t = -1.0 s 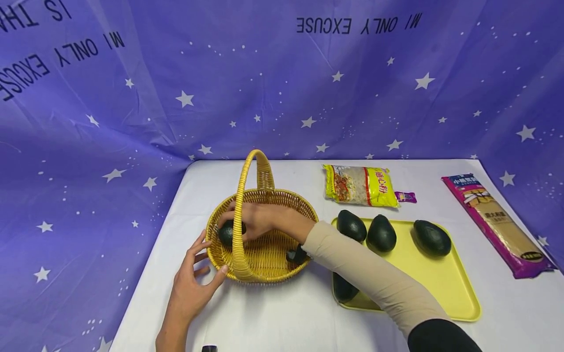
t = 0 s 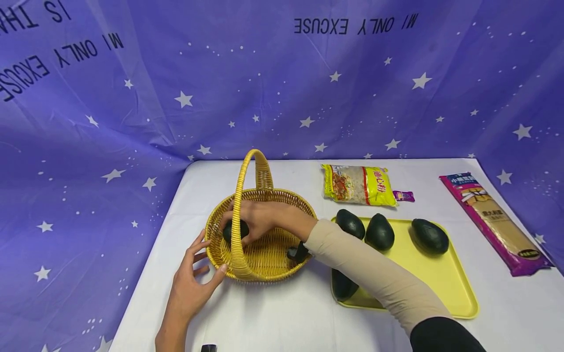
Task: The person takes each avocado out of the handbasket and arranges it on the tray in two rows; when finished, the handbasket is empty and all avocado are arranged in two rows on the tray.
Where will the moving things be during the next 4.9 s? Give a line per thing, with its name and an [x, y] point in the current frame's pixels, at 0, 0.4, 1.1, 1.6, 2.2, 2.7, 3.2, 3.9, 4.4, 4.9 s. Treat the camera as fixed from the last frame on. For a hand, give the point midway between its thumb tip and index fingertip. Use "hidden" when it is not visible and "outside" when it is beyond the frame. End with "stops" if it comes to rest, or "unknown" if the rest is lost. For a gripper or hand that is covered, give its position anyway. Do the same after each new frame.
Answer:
dark green avocado: [235, 232] [240, 228] [249, 224] [257, 223] [271, 220] [288, 220] [304, 223] [322, 224] [341, 228] [364, 234]
right hand: [229, 240] [233, 236] [244, 230] [252, 230] [265, 226] [283, 226] [298, 228] [317, 231] [336, 236] [360, 241]

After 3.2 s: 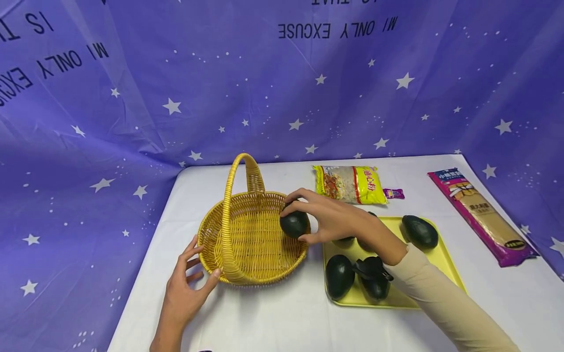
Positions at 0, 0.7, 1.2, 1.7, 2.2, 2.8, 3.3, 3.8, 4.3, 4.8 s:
dark green avocado: [295, 224] [313, 223] [332, 228] [354, 232] [374, 240] [395, 251] [406, 263] [419, 274] [432, 281] [433, 282]
right hand: [290, 229] [308, 231] [327, 235] [351, 239] [371, 248] [392, 260] [405, 272] [416, 284] [429, 289] [430, 291]

